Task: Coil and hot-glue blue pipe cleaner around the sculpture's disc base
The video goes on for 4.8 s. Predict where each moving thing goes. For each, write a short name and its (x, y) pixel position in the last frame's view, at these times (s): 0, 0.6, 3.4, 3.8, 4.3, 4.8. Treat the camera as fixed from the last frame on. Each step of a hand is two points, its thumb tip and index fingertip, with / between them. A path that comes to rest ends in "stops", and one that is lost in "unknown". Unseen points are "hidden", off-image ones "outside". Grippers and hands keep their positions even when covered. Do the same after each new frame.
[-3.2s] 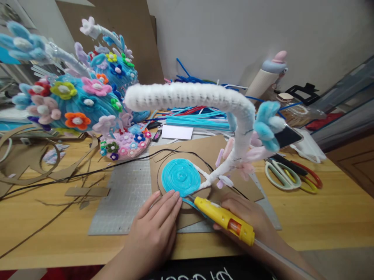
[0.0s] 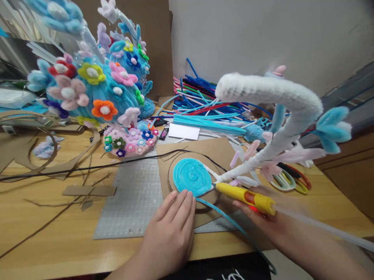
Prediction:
yellow hot glue gun: (247, 198) (237, 196) hidden (255, 223) (287, 177) (233, 150)
long blue pipe cleaner: (231, 221) (230, 219) (241, 228) (239, 224) (246, 231) (251, 236)
right hand: (238, 203)/(237, 195) (230, 198)/(231, 187) unknown

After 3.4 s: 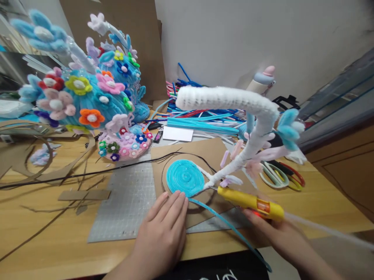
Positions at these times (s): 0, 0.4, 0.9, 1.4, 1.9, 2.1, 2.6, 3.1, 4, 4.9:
yellow hot glue gun: hidden (244, 221) (275, 175) (225, 151) (222, 150) stops
long blue pipe cleaner: (231, 226) (229, 222) (235, 230) (240, 234) (208, 207) (208, 200) (204, 193) stops

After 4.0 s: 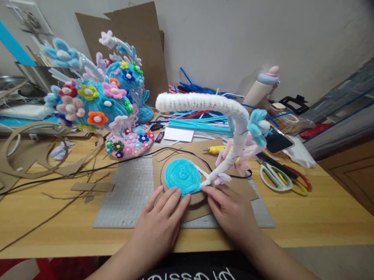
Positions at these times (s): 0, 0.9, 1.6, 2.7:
left hand: (182, 214)/(191, 197) (182, 214)/(191, 197) (181, 212)/(192, 194) (190, 198)/(194, 192)

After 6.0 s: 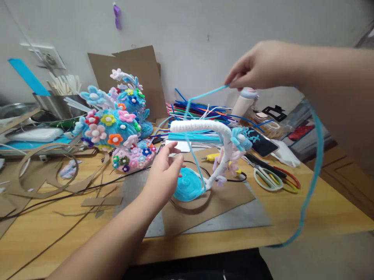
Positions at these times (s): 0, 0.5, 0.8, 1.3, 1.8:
long blue pipe cleaner: (234, 86) (255, 145) (252, 153) (246, 170) (248, 194)
white arched sculpture with disc base: (227, 154) (227, 153) (229, 157) (226, 162) (238, 171)
left hand: (183, 156)/(181, 145) (183, 195)/(178, 173) (151, 199)/(155, 187) (160, 197)/(158, 185) (171, 193)/(177, 177)
right hand: (234, 66)/(236, 80) (235, 118)/(230, 117) unknown

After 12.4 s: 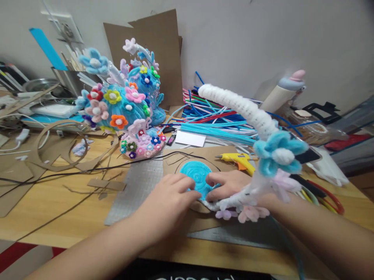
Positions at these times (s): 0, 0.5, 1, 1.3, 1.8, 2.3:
white arched sculpture with disc base: (266, 177) (273, 181) (292, 176) (297, 176) stops
left hand: (191, 197)/(199, 201) (197, 200)/(202, 206) (210, 217)/(212, 202) (214, 222)/(213, 199) (218, 226)/(213, 194) (220, 230)/(213, 195)

